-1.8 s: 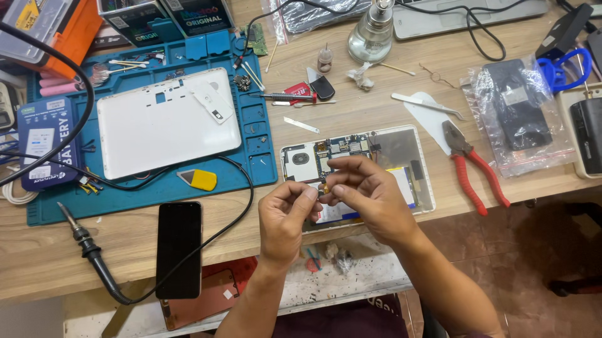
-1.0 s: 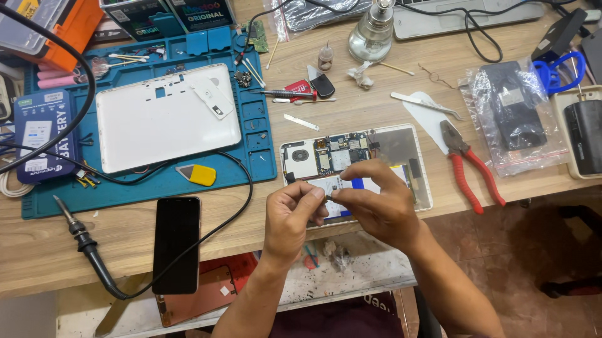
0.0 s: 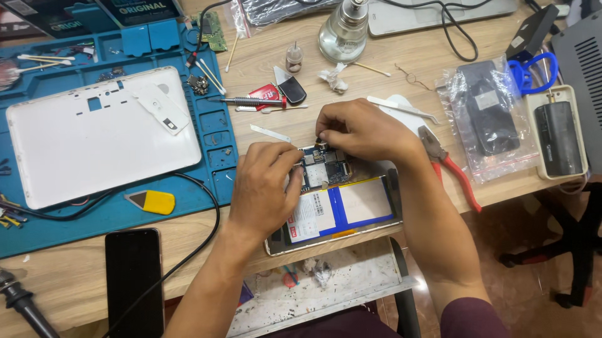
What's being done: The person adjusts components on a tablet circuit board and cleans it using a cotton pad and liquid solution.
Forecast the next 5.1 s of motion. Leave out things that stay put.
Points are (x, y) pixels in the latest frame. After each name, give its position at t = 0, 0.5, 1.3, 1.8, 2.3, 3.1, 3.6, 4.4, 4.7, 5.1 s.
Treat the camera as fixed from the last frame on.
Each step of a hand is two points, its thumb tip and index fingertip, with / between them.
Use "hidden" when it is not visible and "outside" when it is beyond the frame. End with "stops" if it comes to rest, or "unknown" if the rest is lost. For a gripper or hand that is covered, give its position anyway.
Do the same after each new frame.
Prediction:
small camera module with flex cable: (320, 143) (321, 143) (320, 145) (321, 141) (320, 141) (315, 131) (314, 145) (316, 147) hidden hidden
left hand: (298, 167)/(303, 155) (309, 170)/(314, 152) (312, 171)/(318, 163) (313, 167)/(320, 157) (311, 168)/(319, 156) (312, 169)/(307, 154) stops
right hand: (323, 135)/(324, 139) (324, 133)/(325, 138) (322, 135)/(324, 142) (325, 131)/(326, 137) (325, 130)/(324, 138) (317, 121)/(321, 128) (317, 138)/(321, 143) (320, 141)/(326, 145) stops

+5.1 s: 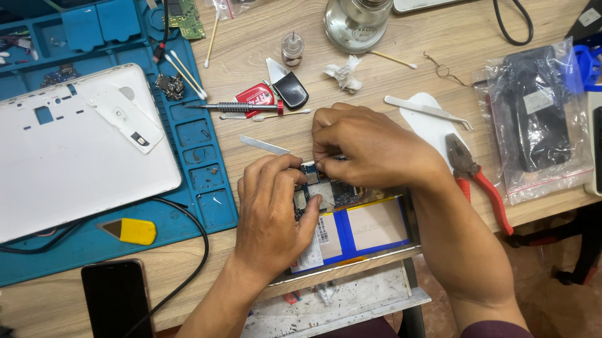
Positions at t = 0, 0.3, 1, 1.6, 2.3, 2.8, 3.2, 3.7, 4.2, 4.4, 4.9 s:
left hand: (315, 197)/(307, 185) (315, 197)/(308, 185) (317, 195)/(321, 182) (317, 196)/(325, 185) (317, 196)/(325, 185) (316, 195)/(320, 187) (314, 194)/(313, 187) (314, 196)/(317, 188) (315, 198)/(328, 186) stops

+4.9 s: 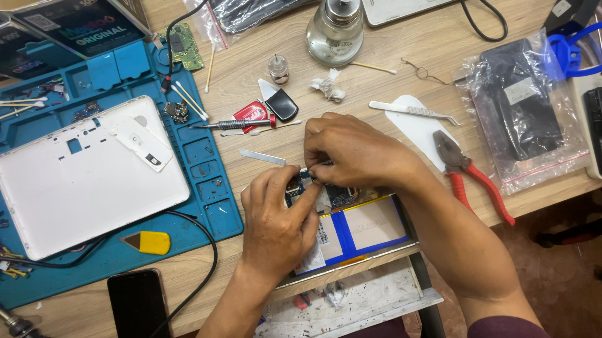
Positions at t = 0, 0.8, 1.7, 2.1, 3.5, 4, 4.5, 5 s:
left hand: (307, 202)/(320, 186) (307, 204)/(314, 184) (317, 200)/(315, 175) (316, 199)/(312, 171) (312, 180)/(315, 177) (310, 183)/(313, 181) (310, 175)/(311, 174) (310, 167)/(310, 170)
right hand: (314, 169)/(318, 172) (326, 163)/(327, 166) (334, 168)/(333, 169) (328, 169)/(332, 166) (336, 175)/(330, 164) (326, 168)/(319, 169) (332, 168)/(323, 170) (334, 169)/(325, 168)

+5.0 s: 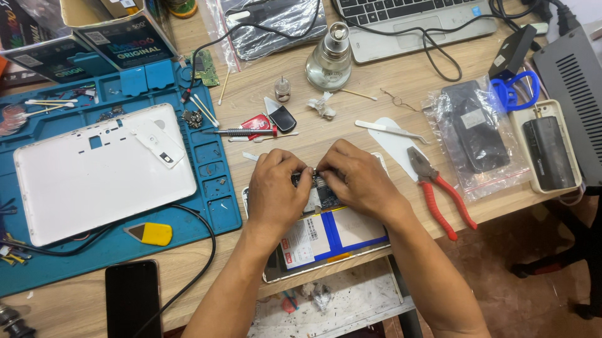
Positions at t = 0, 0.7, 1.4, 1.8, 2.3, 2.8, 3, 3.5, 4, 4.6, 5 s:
left hand: (306, 169)/(305, 172) (306, 175)/(315, 169) (302, 183)/(310, 176) (300, 181)/(307, 172) stops
right hand: (325, 172)/(318, 171) (325, 172)/(319, 175) (333, 178)/(323, 177) (337, 176)/(323, 172) (331, 179)/(319, 181) (321, 182)/(318, 186) (318, 184)/(317, 185) (309, 197)/(319, 198) (313, 204)/(321, 199) (313, 201)/(318, 198) (327, 175)/(321, 169)

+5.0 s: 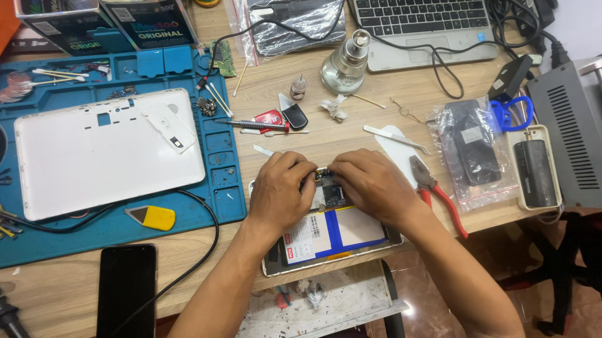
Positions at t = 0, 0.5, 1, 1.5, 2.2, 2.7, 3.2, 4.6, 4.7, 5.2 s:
left hand: (312, 173)/(317, 171) (318, 172)/(317, 169) (315, 168)/(316, 170) (314, 167)/(315, 170) (318, 165)/(317, 168) (317, 172)/(327, 170) (315, 181)/(325, 176) (318, 182)/(328, 171) stops

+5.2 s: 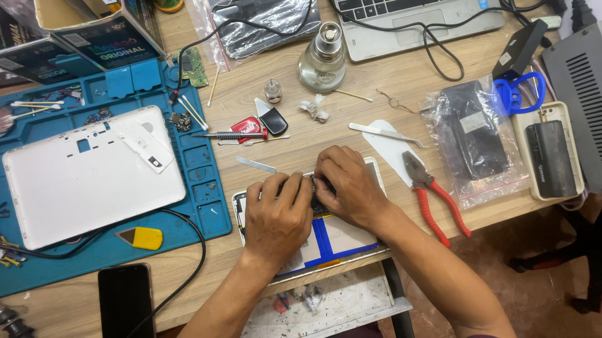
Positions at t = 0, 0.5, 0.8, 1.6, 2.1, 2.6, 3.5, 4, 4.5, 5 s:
left hand: (299, 194)/(309, 180) (298, 198)/(307, 181) (290, 197)/(306, 180) (300, 195)/(306, 182) (295, 199)/(305, 183) (294, 199)/(304, 183) (279, 198)/(291, 188) (279, 199)/(292, 190) (280, 201)/(293, 190) (276, 204)/(293, 191)
right hand: (316, 177)/(320, 178) (318, 176)/(320, 178) (316, 177)/(318, 178) (314, 177)/(317, 177) (315, 180)/(314, 183) (327, 187)/(309, 187) (316, 186)/(304, 183) (314, 186)/(302, 184) (314, 186)/(302, 183) (320, 186)/(304, 186)

